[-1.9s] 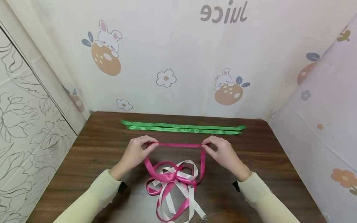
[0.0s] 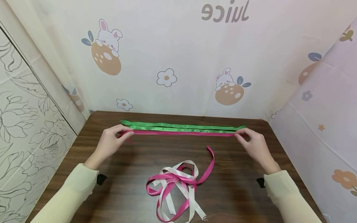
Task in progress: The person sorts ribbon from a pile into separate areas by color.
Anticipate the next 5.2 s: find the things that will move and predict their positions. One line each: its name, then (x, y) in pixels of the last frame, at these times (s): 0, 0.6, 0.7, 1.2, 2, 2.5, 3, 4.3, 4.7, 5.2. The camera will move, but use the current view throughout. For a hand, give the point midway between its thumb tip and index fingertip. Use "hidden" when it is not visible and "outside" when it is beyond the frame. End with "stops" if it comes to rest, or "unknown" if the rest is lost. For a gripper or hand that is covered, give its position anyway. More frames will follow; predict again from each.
left hand: (138, 134) (132, 132) (132, 132) (132, 132) (131, 133) (128, 133) (128, 133) (148, 135) (161, 144) (171, 157)
right hand: (242, 136) (248, 137) (248, 137) (248, 139) (246, 140) (248, 141) (249, 141) (228, 146) (221, 158) (216, 165)

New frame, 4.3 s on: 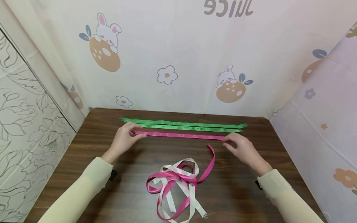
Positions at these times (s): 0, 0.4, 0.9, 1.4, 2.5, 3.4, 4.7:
pink satin ribbon: (163, 175) (163, 175) (163, 175) (163, 175) (180, 181) (180, 163) (185, 138)
left hand: (149, 133) (161, 143) (171, 156) (181, 168) (193, 187) (178, 168) (131, 135)
right hand: (229, 144) (222, 157) (217, 164) (219, 167) (217, 166) (227, 154) (256, 143)

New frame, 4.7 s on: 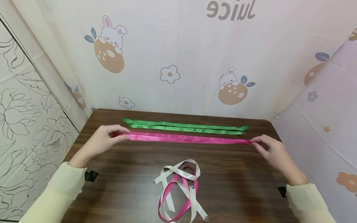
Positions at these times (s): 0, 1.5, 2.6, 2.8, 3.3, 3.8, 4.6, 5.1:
left hand: (134, 137) (135, 137) (134, 136) (134, 136) (133, 133) (142, 130) (166, 142) (180, 153)
right hand: (259, 145) (249, 146) (250, 146) (252, 146) (260, 145) (260, 141) (229, 144) (212, 153)

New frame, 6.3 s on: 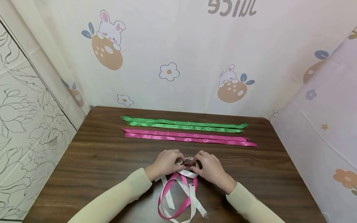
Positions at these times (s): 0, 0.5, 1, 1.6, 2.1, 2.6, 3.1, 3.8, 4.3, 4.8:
pink satin ribbon: (164, 191) (162, 193) (163, 187) (208, 150) (204, 140) (194, 138) (189, 146) (187, 144) stops
left hand: (190, 166) (188, 167) (189, 159) (179, 145) (158, 136) (147, 134) (139, 135) (136, 138) stops
right hand: (198, 168) (202, 167) (205, 159) (214, 150) (230, 145) (241, 144) (248, 146) (252, 146) (250, 147) (249, 148)

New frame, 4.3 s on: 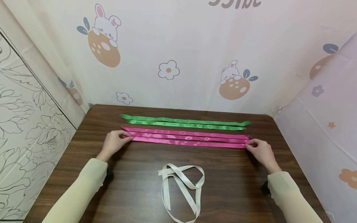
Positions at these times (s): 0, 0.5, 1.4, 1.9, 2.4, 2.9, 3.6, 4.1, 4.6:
white satin ribbon: (194, 187) (194, 187) (194, 187) (194, 187) (194, 187) (194, 187) (194, 187) (194, 187) (186, 182)
left hand: (135, 137) (134, 138) (131, 138) (128, 135) (141, 133) (148, 135) (167, 153) (177, 163) (180, 167)
right hand: (252, 146) (252, 147) (253, 148) (258, 143) (248, 140) (241, 142) (219, 154) (199, 171) (192, 184)

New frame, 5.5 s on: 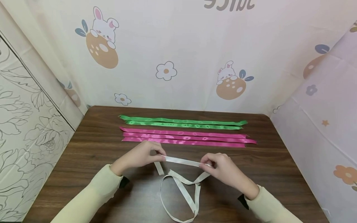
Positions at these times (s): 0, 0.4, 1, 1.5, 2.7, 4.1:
white satin ribbon: (197, 164) (199, 158) (193, 154) (187, 153) (183, 151) (186, 150)
left hand: (171, 161) (163, 155) (151, 152) (143, 148) (130, 147) (129, 145)
right hand: (206, 168) (215, 163) (226, 159) (233, 157) (244, 154) (256, 154)

